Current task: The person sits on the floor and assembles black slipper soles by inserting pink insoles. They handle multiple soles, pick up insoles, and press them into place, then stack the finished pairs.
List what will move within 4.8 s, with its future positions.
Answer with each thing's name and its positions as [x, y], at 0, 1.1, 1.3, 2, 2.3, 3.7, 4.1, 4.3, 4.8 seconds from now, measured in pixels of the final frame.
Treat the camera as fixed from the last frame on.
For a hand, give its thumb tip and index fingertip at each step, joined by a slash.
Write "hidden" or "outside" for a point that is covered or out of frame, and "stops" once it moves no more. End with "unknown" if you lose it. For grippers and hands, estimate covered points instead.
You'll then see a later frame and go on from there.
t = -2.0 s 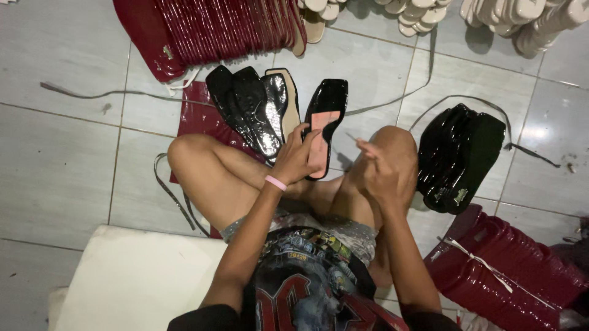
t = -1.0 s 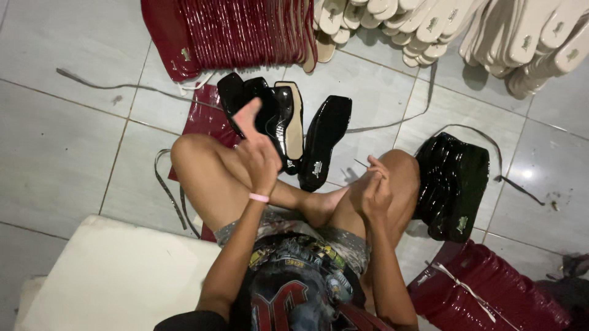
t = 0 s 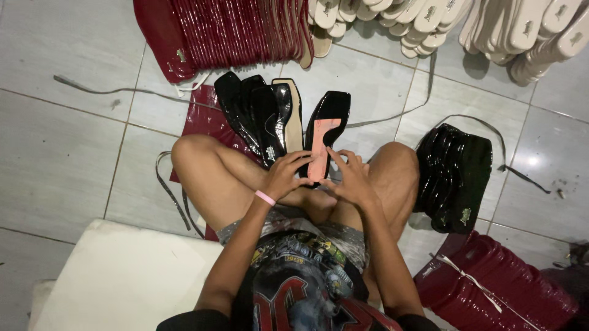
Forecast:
left hand: [312, 186]/[312, 158] [315, 176]/[314, 154] [314, 178]/[317, 148] [316, 179]/[321, 137] [317, 180]/[324, 138] [318, 149]/[310, 147] [305, 184]/[306, 148] [306, 181]/[309, 152] [305, 182]/[309, 153]
right hand: [322, 183]/[327, 150] [322, 184]/[328, 151] [350, 153]/[352, 142] [346, 138]/[344, 130] [328, 159]/[323, 149] [364, 160]/[361, 160] [318, 175]/[324, 147] [317, 180]/[323, 148] [317, 184]/[323, 148]

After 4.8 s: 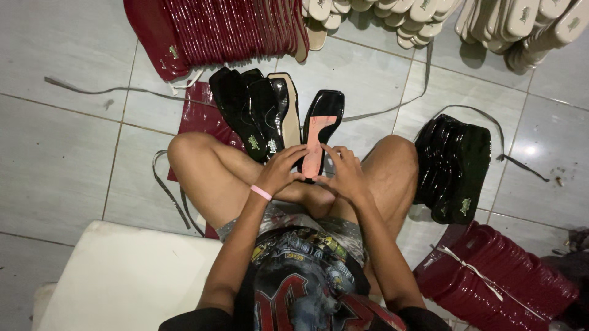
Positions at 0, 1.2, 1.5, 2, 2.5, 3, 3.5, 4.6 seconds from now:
pink insole template: [315, 146] [318, 147] [316, 149] [318, 149] [318, 142] [251, 123] [315, 149] [314, 150]
thin marking pen: hidden hidden [345, 131] [348, 137] [351, 144] [351, 144] hidden hidden
glossy black sole: [320, 133] [320, 133] [320, 133] [320, 133] [320, 133] [246, 113] [240, 118] [240, 118]
left hand: [303, 180]/[307, 150] [310, 172]/[311, 148] [308, 173]/[313, 137] [310, 174]/[315, 136] [326, 159]/[314, 130] [263, 135]/[254, 138] [312, 183]/[304, 145] [303, 184]/[308, 160]
right hand: [316, 181]/[321, 145] [323, 164]/[335, 140] [352, 137]/[346, 133] [337, 140]/[332, 128] [366, 151]/[359, 145] [367, 150]/[360, 146] [325, 171]/[330, 150] [317, 177]/[320, 147]

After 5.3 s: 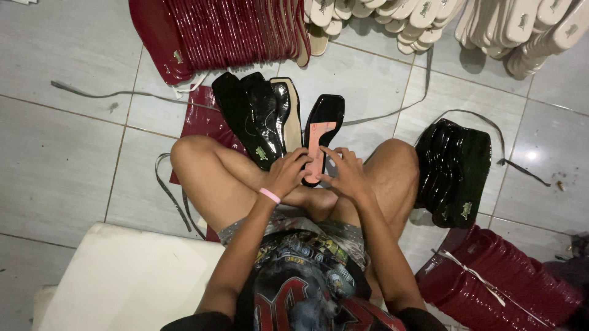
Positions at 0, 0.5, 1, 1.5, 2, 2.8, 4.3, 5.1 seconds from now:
pink insole template: [317, 152] [318, 153] [318, 153] [319, 147] [263, 126] [316, 147] stops
thin marking pen: hidden [345, 131] [350, 139] [355, 146] [357, 150] hidden hidden [341, 135]
glossy black sole: [321, 138] [321, 138] [321, 138] [325, 139] [243, 114] stops
left hand: [310, 173]/[310, 160] [308, 175]/[318, 136] [311, 175]/[321, 136] [328, 159]/[312, 136] [273, 140]/[269, 142] [306, 181]/[309, 157] [309, 171]/[307, 158] [310, 174]/[321, 131]
right hand: [319, 178]/[322, 149] [350, 140]/[348, 131] [338, 149]/[332, 137] [370, 153]/[362, 147] [370, 150]/[362, 150] [320, 174]/[322, 144] [320, 175]/[322, 145] [346, 138]/[343, 132]

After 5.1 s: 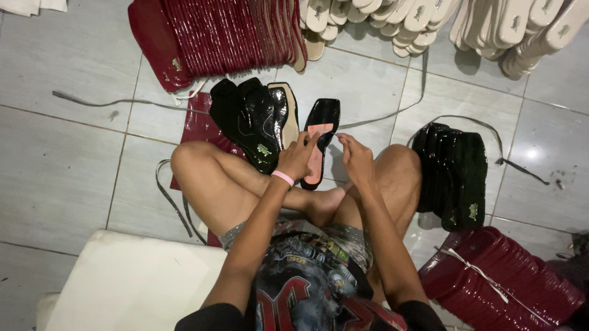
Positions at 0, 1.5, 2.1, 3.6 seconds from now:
pink insole template: [315, 153] [315, 141] [315, 137] [313, 145]
thin marking pen: [338, 136] [347, 147] [347, 148] hidden
glossy black sole: [318, 142] [319, 132] [320, 129] [318, 137]
left hand: [309, 175]/[318, 133] [320, 158]/[303, 142] [326, 154]/[306, 137] [315, 180]/[301, 136]
right hand: [343, 139]/[340, 133] [361, 151]/[354, 147] [360, 148]/[353, 145] [328, 159]/[332, 138]

